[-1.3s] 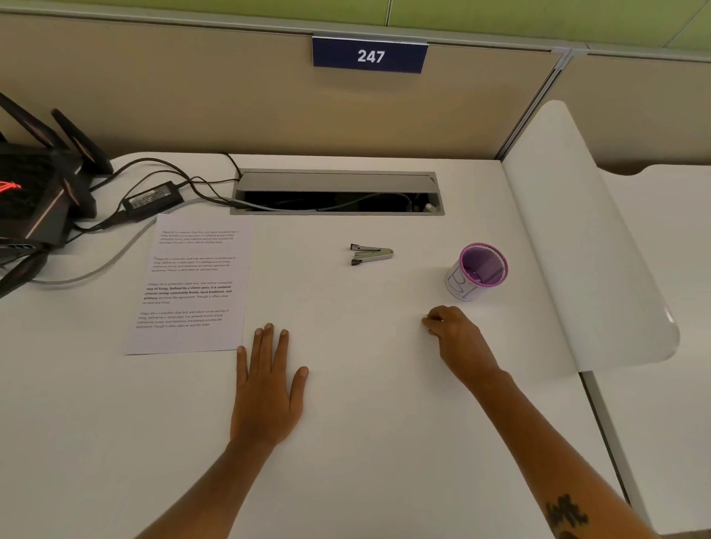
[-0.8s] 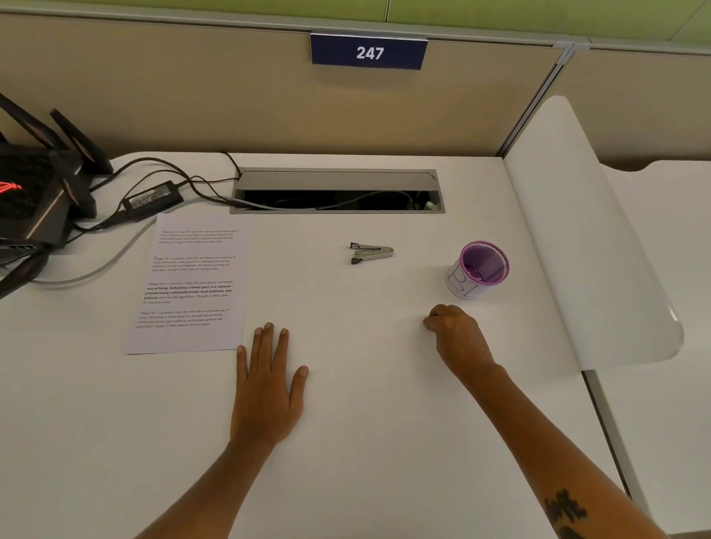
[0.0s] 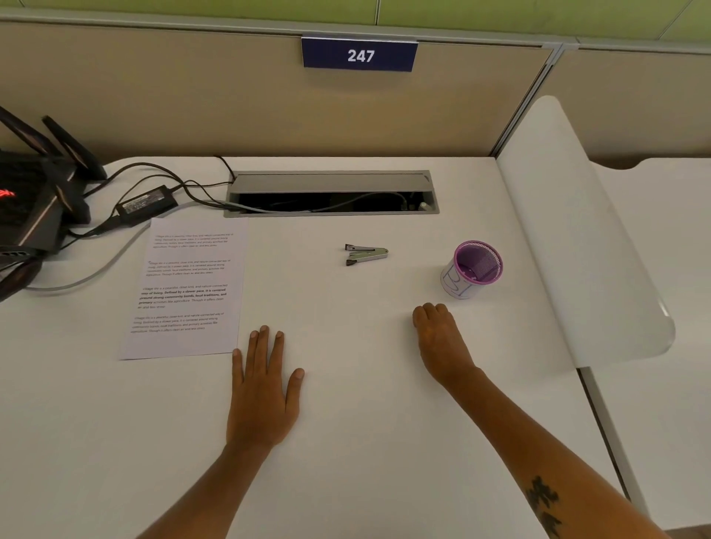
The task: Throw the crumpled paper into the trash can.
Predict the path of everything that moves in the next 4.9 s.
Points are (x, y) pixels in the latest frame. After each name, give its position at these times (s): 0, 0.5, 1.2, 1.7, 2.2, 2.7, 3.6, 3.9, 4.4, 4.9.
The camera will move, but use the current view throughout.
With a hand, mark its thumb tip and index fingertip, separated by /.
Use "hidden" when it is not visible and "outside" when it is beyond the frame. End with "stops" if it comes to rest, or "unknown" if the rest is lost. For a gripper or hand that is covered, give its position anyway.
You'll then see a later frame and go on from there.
tiny metal staple: hidden (449, 315) (479, 257) hidden hidden hidden hidden hidden hidden hidden
right hand: (425, 339)/(420, 326) (453, 316)/(450, 307) (483, 259)/(487, 254) (488, 267)/(485, 257) (461, 308)/(460, 299) (410, 350)/(442, 325) (421, 324)/(423, 317) (423, 321)/(422, 320) (434, 334)/(424, 328) (459, 328)/(445, 320)

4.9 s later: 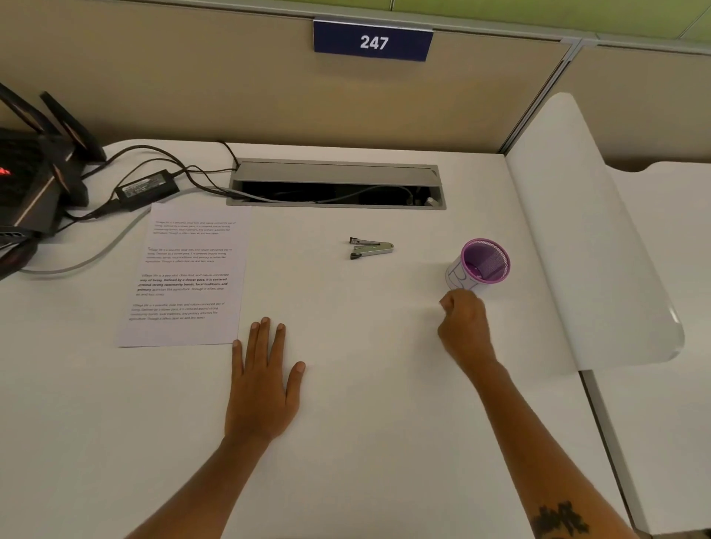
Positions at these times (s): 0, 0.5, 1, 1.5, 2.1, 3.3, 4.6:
tiny metal staple: hidden (429, 321) (429, 321) hidden hidden (487, 253) hidden
right hand: (464, 327)/(450, 318) (498, 258)/(493, 259) (494, 266)/(491, 259) (433, 322)/(432, 319) (435, 326)/(428, 325) (500, 255)/(495, 257) (498, 256)/(496, 259)

